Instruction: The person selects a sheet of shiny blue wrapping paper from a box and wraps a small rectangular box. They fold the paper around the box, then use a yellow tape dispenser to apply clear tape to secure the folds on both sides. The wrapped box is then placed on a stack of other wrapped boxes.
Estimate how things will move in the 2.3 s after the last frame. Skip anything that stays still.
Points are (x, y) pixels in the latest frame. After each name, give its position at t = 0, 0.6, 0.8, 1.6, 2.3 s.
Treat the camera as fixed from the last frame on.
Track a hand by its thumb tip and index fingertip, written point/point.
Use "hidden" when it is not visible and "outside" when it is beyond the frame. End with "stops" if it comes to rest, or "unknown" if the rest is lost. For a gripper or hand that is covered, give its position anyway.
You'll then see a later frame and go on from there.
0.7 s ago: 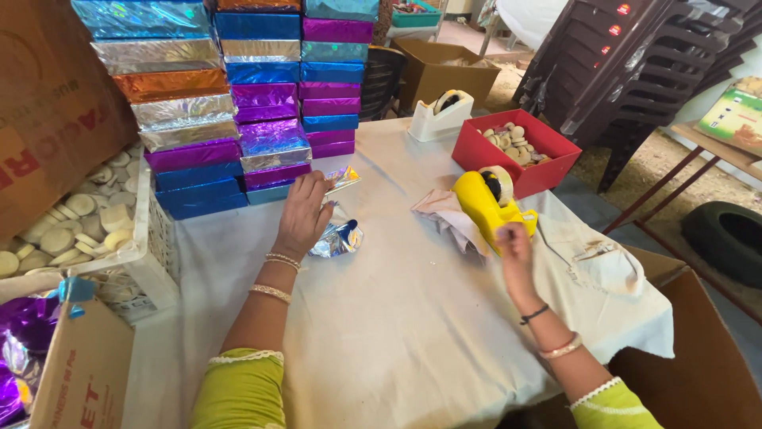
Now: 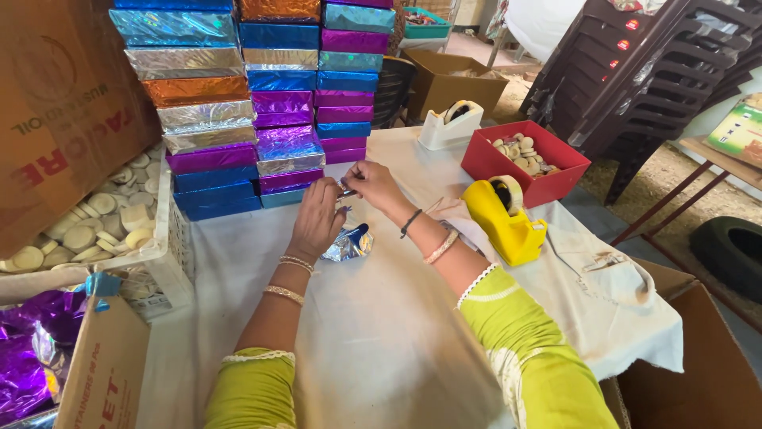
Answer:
small box wrapped in shiny foil: (348, 220) (347, 221) (349, 220) (348, 217) (337, 183)
piece of clear tape: (343, 186) (351, 180) (352, 179) (358, 180) hidden
left hand: (344, 211)/(340, 191) (345, 212)/(342, 193) (346, 212)/(343, 195) (347, 206)/(344, 179) (312, 169)/(293, 155)
right hand: (345, 178)/(348, 181) (343, 186)/(351, 179) (342, 187)/(354, 171) (355, 191)/(364, 174) (377, 200)/(379, 195)

